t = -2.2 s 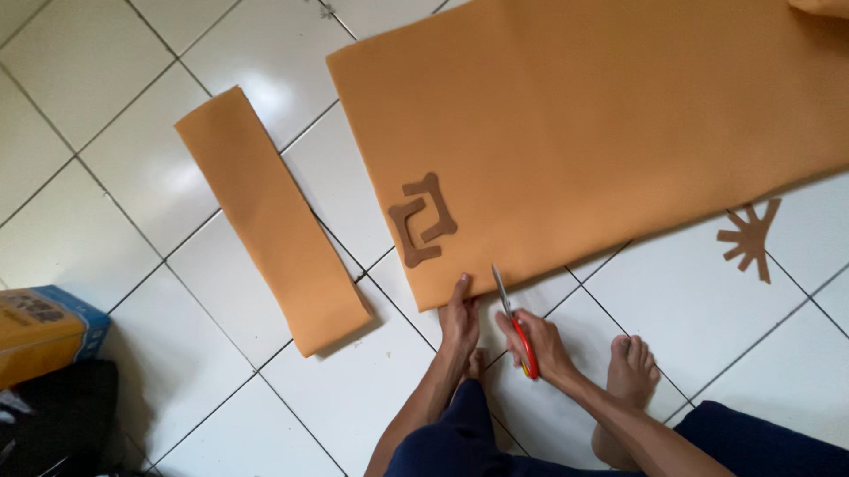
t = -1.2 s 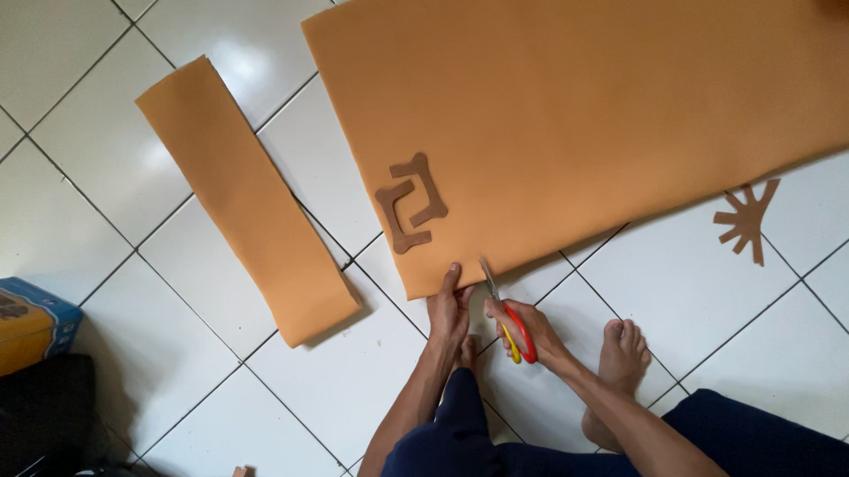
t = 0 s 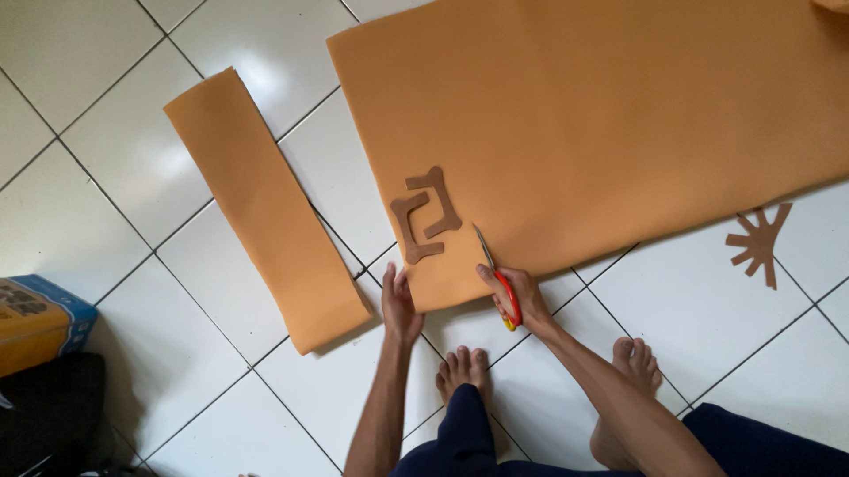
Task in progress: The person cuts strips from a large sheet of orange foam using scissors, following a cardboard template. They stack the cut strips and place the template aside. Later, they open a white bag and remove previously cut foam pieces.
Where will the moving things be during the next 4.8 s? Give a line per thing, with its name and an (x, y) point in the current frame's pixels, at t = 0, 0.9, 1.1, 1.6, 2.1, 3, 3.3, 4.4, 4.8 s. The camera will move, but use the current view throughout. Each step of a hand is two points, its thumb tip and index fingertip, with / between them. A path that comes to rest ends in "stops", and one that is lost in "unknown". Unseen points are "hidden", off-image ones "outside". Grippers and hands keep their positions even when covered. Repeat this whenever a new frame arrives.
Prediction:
red and yellow scissors: (499, 278) (497, 253) (489, 233) (483, 215) (478, 199) (464, 164) (461, 152) (457, 126) (444, 107)
large orange foam sheet: (584, 139) (597, 122) stops
brown U-shaped cardboard template: (406, 232) (406, 228) (409, 231) (409, 233) (410, 236) (413, 238) (412, 240) (406, 248) (411, 254)
brown U-shaped cardboard template: (446, 199) (446, 199) (447, 202) (448, 206) (448, 206) (449, 207) (449, 210) (442, 219) (446, 225)
orange foam strip: hidden (447, 262) (444, 253) (439, 234) (435, 219) (426, 197) stops
left hand: (390, 267)/(420, 259) (427, 236)/(429, 232) (428, 241)/(430, 236) (429, 244)/(430, 237) (431, 246)/(432, 239) (434, 249)/(436, 242) (434, 252)/(435, 246) (430, 261)/(432, 254) (433, 268)/(436, 261)
right hand: (478, 267)/(496, 293) (479, 238)/(481, 268) (472, 218)/(471, 243) (470, 203)/(471, 229) (462, 186)/(467, 215) (444, 156)/(466, 183) (442, 139)/(459, 166) (437, 111)/(438, 135) (424, 97)/(440, 129)

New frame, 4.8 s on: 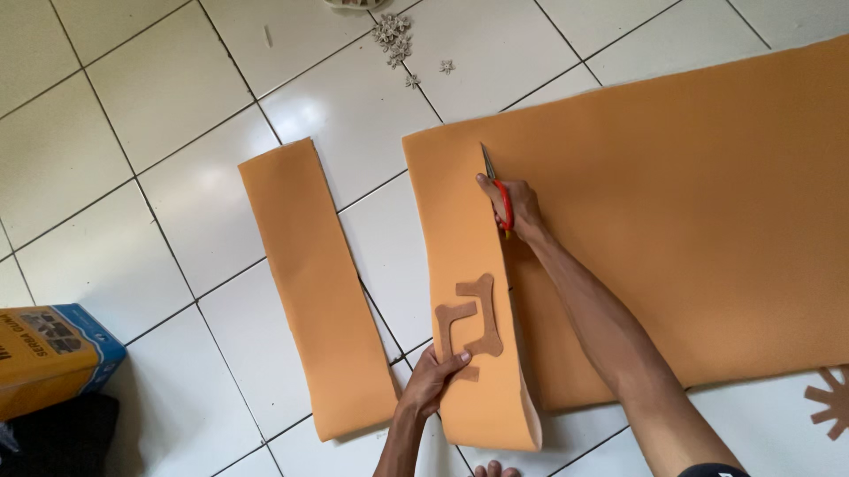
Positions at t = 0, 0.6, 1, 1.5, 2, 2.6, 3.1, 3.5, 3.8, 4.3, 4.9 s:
red and yellow scissors: (499, 189) (496, 167) (498, 160) (476, 230) (370, 157) (368, 280) (611, 271) (491, 289) (536, 279) (500, 297) (488, 309)
brown U-shaped cardboard template: (446, 335) (444, 343) (440, 356) (443, 371) (318, 356) (315, 335) (440, 311) (465, 325) (461, 325) (450, 327) (440, 333)
brown U-shaped cardboard template: (490, 314) (488, 325) (490, 337) (491, 347) (378, 307) (365, 315) (595, 293) (492, 301) (522, 292) (497, 292) (483, 299)
orange foam strip: (468, 288) (468, 292) (464, 297) (461, 318) (332, 295) (319, 275) (310, 281) stops
left hand: (466, 353)/(468, 343) (468, 363)/(468, 351) (464, 374)/(465, 361) (468, 386)/(463, 369) (356, 356)/(342, 345) (328, 331)/(314, 332) (440, 302)/(443, 312) (470, 323)/(465, 325) (453, 329)/(438, 330) (453, 320)/(435, 319) (442, 329)/(427, 326)
right hand: (481, 179)/(490, 208) (477, 149)/(491, 183) (480, 140)/(489, 171) (469, 237)/(486, 225) (353, 180)/(369, 163) (376, 288)/(377, 272) (607, 277)/(613, 262) (501, 295)/(506, 280) (524, 284)/(532, 273) (491, 307)/(509, 289) (480, 318)/(495, 301)

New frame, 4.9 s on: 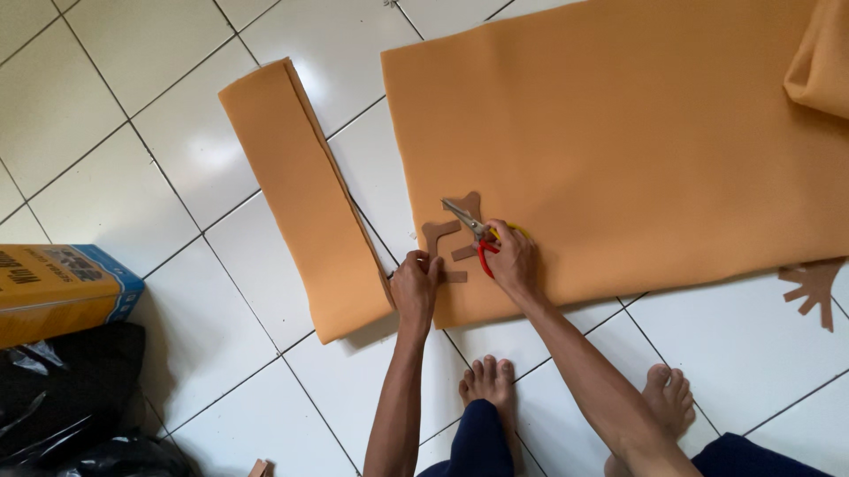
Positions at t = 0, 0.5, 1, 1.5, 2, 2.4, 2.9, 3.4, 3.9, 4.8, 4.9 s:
red and yellow scissors: (482, 235) (485, 234) (537, 299) (541, 375) (533, 356) (536, 358) (531, 334) (524, 323) (522, 310) (521, 293) (522, 288)
large orange foam sheet: (617, 159) (617, 159) (617, 159) (620, 163) (612, 169) (611, 170) (618, 169) (615, 166) (621, 167) (635, 150) (635, 150)
left hand: (438, 257)/(425, 256) (436, 282)/(420, 282) (451, 306)/(448, 308) (485, 298)/(480, 288) (482, 302)/(481, 291) (481, 304)/(482, 295) (457, 309)/(466, 296) (447, 296)/(449, 284) (453, 306)/(454, 293) (445, 264)/(450, 261) (448, 265)/(450, 260)
right hand: (474, 244)/(488, 226) (479, 242)/(489, 225) (520, 292)/(524, 301) (524, 364)/(529, 387) (520, 341)/(518, 357) (520, 342)/(517, 365) (516, 320)/(521, 348) (515, 302)/(508, 330) (508, 291)/(510, 320) (509, 275)/(502, 310) (507, 268)/(505, 300)

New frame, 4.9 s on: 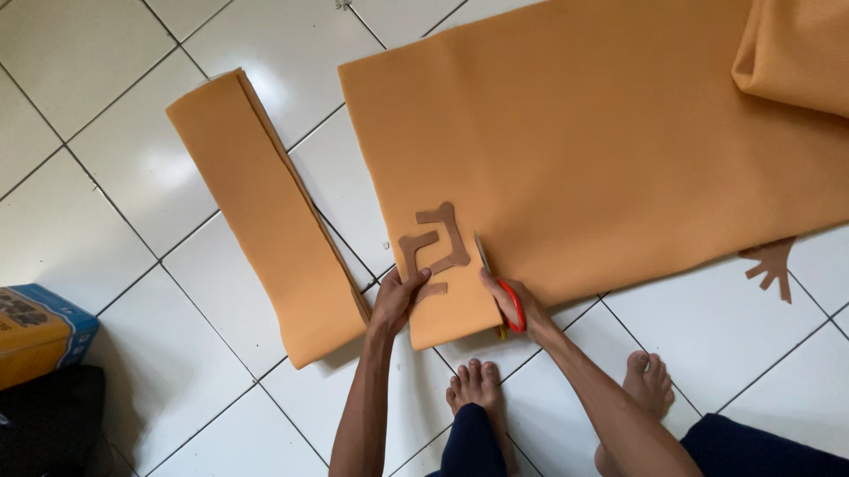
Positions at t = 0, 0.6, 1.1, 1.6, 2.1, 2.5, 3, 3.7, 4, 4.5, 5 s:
red and yellow scissors: (500, 288) (497, 275) (487, 257) (479, 227) (475, 205) (476, 208) (468, 187) (464, 163) (454, 141) (451, 118) (445, 103)
brown U-shaped cardboard template: (411, 264) (411, 266) (412, 267) (412, 268) (410, 268) (408, 269) (405, 270) (404, 272) (406, 275) (405, 280) (402, 283)
brown U-shaped cardboard template: (454, 235) (456, 237) (456, 240) (457, 237) (455, 240) (454, 241) (451, 242) (451, 248) (454, 253) (456, 261) (456, 269)
orange foam strip: (447, 291) (447, 278) (443, 263) (438, 245) (431, 231) (431, 227) (428, 224) (429, 226) (431, 232) stops
left hand: (425, 270)/(427, 264) (425, 269)/(427, 262) (426, 271)/(428, 264) (428, 272)/(429, 262) (428, 275)/(428, 267) (427, 276)/(429, 265) (426, 280)/(428, 269) (426, 286)/(429, 275) (431, 290)/(433, 279) (431, 297)/(433, 285) (431, 304)/(431, 289)
right hand: (483, 269)/(484, 300) (481, 257)/(477, 285) (473, 243)/(470, 268) (463, 210)/(481, 243) (456, 189)/(469, 222) (458, 191)/(461, 215) (449, 172)/(458, 201) (447, 148)/(451, 181) (431, 126)/(451, 158) (426, 102)/(438, 123) (427, 86)/(437, 126)

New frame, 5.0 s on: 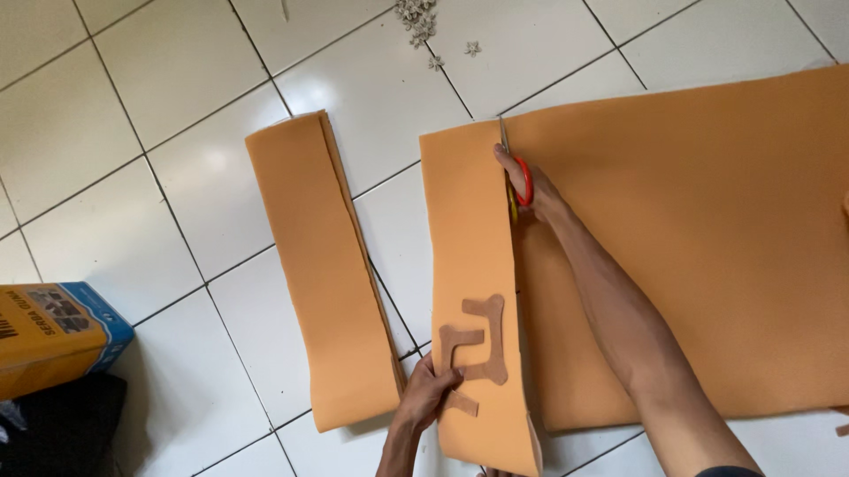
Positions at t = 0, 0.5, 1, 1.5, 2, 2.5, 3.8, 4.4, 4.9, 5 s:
red and yellow scissors: (513, 167) (517, 212) (551, 181) (581, 108) (357, 224) (437, 245) (559, 290) (536, 293) (531, 301) (530, 300)
brown U-shaped cardboard template: (447, 359) (442, 364) (467, 339) (455, 342) (433, 348) (433, 348) (495, 324) (488, 317) (482, 313) (482, 311)
brown U-shaped cardboard template: (496, 339) (491, 341) (497, 287) (509, 283) (524, 279) (524, 279) (550, 287) (533, 277) (522, 281) (521, 279)
orange foam strip: (475, 298) (468, 296) (526, 280) (475, 287) (323, 266) (315, 271) stops
left hand: (461, 369)/(463, 351) (455, 376)/(461, 360) (473, 369)/(493, 363) (450, 368)/(447, 346) (352, 383)/(347, 375) (344, 373)/(294, 368) (494, 317)/(478, 300) (491, 322)/(477, 298) stops
right hand: (499, 149)/(500, 187) (495, 206)/(523, 209) (537, 193)/(557, 172) (535, 116)/(563, 102) (344, 232)/(359, 218) (417, 252)/(431, 239) (558, 293)/(570, 278) (527, 301)/(544, 288) (522, 308)/(539, 291) (522, 310)/(538, 292)

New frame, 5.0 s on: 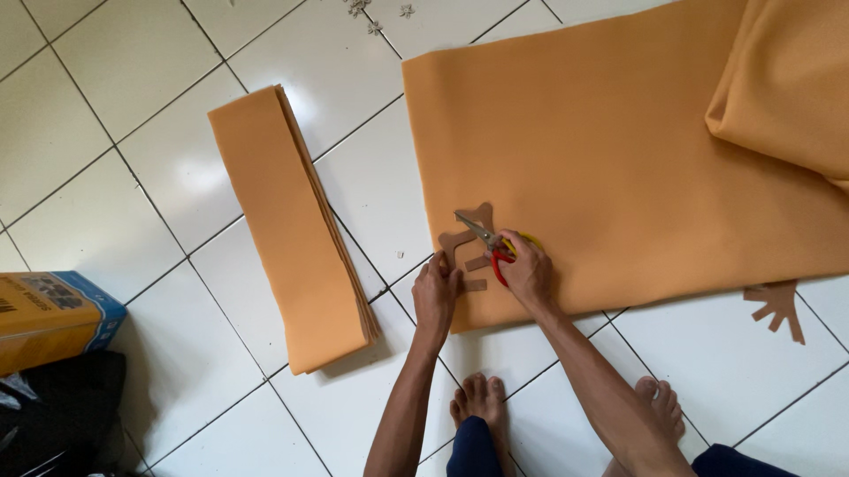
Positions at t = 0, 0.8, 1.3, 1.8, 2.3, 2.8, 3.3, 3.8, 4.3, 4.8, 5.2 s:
red and yellow scissors: (495, 244) (558, 353) (551, 369) (557, 370) (551, 351) (546, 337) (538, 318) (525, 286) (527, 273) (522, 262) (514, 237)
large orange foam sheet: (624, 166) (635, 171) (628, 183) (627, 186) (622, 184) (624, 182) (629, 177) (629, 172) stops
left hand: (458, 271)/(442, 252) (479, 318)/(481, 311) (511, 312)/(509, 302) (517, 318)/(514, 306) (511, 317)/(511, 307) (490, 307)/(488, 298) (487, 308)/(490, 300) (463, 309)/(473, 296) (456, 284)/(461, 283) stops
right hand: (489, 254)/(501, 235) (546, 339)/(541, 352) (536, 352)/(534, 374) (542, 353)/(540, 377) (533, 334)/(536, 363) (535, 317)/(534, 347) (527, 301)/(525, 334) (509, 274)/(526, 304) (515, 257)/(508, 285) (510, 246)/(503, 268) (497, 224)/(513, 254)

